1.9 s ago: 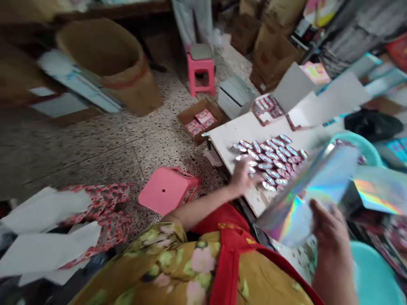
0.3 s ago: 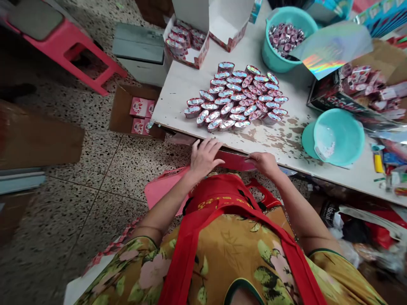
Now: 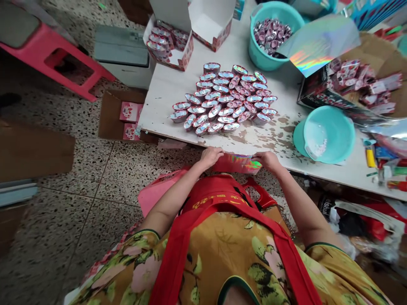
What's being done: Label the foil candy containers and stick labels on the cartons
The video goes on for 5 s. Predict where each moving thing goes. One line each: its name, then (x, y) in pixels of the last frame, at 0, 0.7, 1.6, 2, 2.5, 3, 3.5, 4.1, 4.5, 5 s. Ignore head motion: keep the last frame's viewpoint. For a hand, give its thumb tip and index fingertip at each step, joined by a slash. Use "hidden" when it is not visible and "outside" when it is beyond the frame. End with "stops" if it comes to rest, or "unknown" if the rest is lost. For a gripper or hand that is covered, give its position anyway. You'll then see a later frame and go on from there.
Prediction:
holographic sticker sheet: (237, 163) (253, 137) (272, 124) (272, 124) (272, 124) (272, 124) (272, 124) (255, 134) (260, 139) (260, 139)
holographic label strip: hidden hidden (248, 130) (250, 111) stops
left hand: (223, 154)/(224, 156) (237, 137)/(237, 139) (246, 123)/(241, 126) (247, 106)/(243, 110) (246, 104)/(245, 106) (249, 117)/(245, 118) (251, 130)/(249, 132) (246, 138)/(246, 141) (243, 122)/(242, 123) (238, 116)/(236, 116)
right hand: (252, 159)/(251, 159) (255, 141)/(254, 142) (254, 128)/(251, 133) (254, 109)/(254, 115) (255, 110)/(255, 115) (257, 112)/(260, 116) (255, 133)/(254, 130) (250, 136)/(250, 140) (253, 122)/(255, 128) (252, 121)/(256, 124)

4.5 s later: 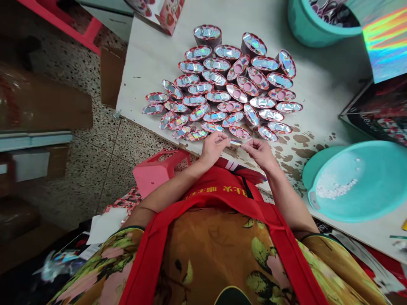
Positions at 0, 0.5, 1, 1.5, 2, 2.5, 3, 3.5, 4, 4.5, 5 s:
holographic sticker sheet: (242, 171) (242, 171) (235, 164) (235, 167) (235, 167) (235, 167) (232, 162) (235, 165) stops
holographic label strip: (236, 143) (239, 133) stops
holographic label strip: hidden hidden hidden (224, 141) (231, 108) stops
holographic label strip: hidden hidden hidden hidden hidden hidden hidden (226, 125) (238, 92) stops
left hand: (230, 139)/(227, 140) (230, 124)/(228, 124) (221, 164)/(226, 164) (217, 139)/(214, 141) (220, 105)/(219, 106) (223, 139)/(222, 134) (216, 166)/(219, 168) (219, 118)/(219, 119) (230, 85)/(228, 86) (228, 85)/(226, 82) (238, 164)/(243, 164)
right hand: (241, 145)/(245, 149) (249, 135)/(254, 139) (235, 157)/(233, 161) (231, 139)/(234, 145) (241, 106)/(243, 111) (227, 149)/(230, 146) (230, 152)/(230, 156) (231, 125)/(237, 131) (246, 98)/(247, 103) (250, 101)/(253, 101) (246, 161)/(250, 168)

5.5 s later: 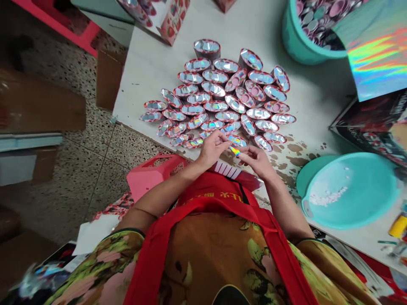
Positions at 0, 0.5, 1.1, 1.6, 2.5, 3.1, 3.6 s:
holographic sticker sheet: (235, 175) (235, 175) (235, 175) (226, 166) (235, 168) (221, 166) (220, 162)
holographic label strip: (235, 151) (247, 98) stops
holographic label strip: hidden hidden hidden (212, 162) (258, 92) (255, 88) (255, 88)
left hand: (233, 143)/(226, 143) (238, 90)/(238, 91) (227, 115)/(227, 117) (208, 168)/(209, 170) (249, 84)/(248, 84) (215, 157)/(218, 156) (200, 164)/(199, 166)
right hand: (240, 153)/(240, 153) (254, 103)/(255, 109) (230, 143)/(232, 139) (224, 157)/(224, 161) (263, 96)/(266, 102) (218, 160)/(218, 159) (219, 157)/(218, 158)

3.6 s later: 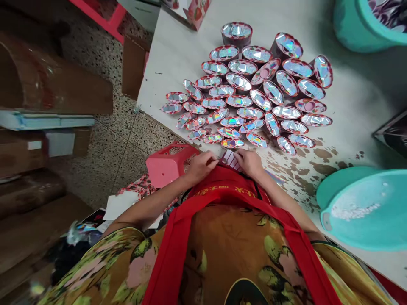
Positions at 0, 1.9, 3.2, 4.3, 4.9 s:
holographic sticker sheet: (234, 161) (246, 171) (246, 171) (246, 171) (334, 133)
holographic label strip: hidden hidden (289, 137) (317, 110) hidden
left hand: (216, 162)/(214, 163) (245, 77)/(242, 72) (286, 131)/(279, 131) (295, 108)/(292, 103) (207, 138)/(208, 140)
right hand: (235, 156)/(234, 157) (274, 73)/(274, 74) (303, 137)/(295, 142) (326, 126)/(331, 123) (393, 177)/(392, 169)

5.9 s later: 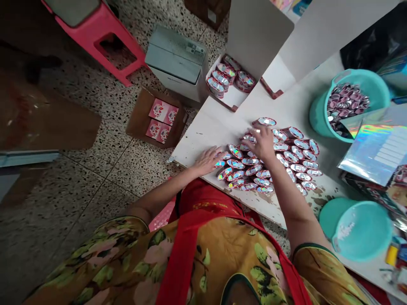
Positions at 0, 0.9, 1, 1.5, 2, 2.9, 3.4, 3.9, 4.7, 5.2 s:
pink strawberry candy carton: (230, 82) (230, 82) (230, 82) (230, 82) (230, 82) (235, 83) (222, 108) (220, 111) (218, 114) (218, 118)
oval foil candy container: (223, 156) (242, 87) (243, 90) (245, 78) (245, 78) (245, 78) (245, 78) hidden hidden hidden
oval foil candy container: hidden (229, 153) (229, 153) (234, 159) (239, 93) (235, 98) (235, 98) hidden hidden hidden
left hand: (216, 166)/(226, 155) (240, 101)/(250, 80) (243, 103)/(254, 83) (232, 152)/(239, 153) (235, 97)/(242, 89) (230, 86)/(234, 74) (204, 107)/(201, 104) (209, 106)/(202, 93) (205, 103)/(207, 97) (219, 144)/(225, 122)
right hand: (242, 142)/(247, 131) (235, 165)/(232, 152) (233, 163)/(232, 150) (235, 164)/(236, 155) (249, 109)/(257, 102) (252, 92)/(257, 91) (241, 107)/(244, 101) (230, 117)/(244, 107) (237, 109)/(238, 100) (225, 131)/(228, 115)

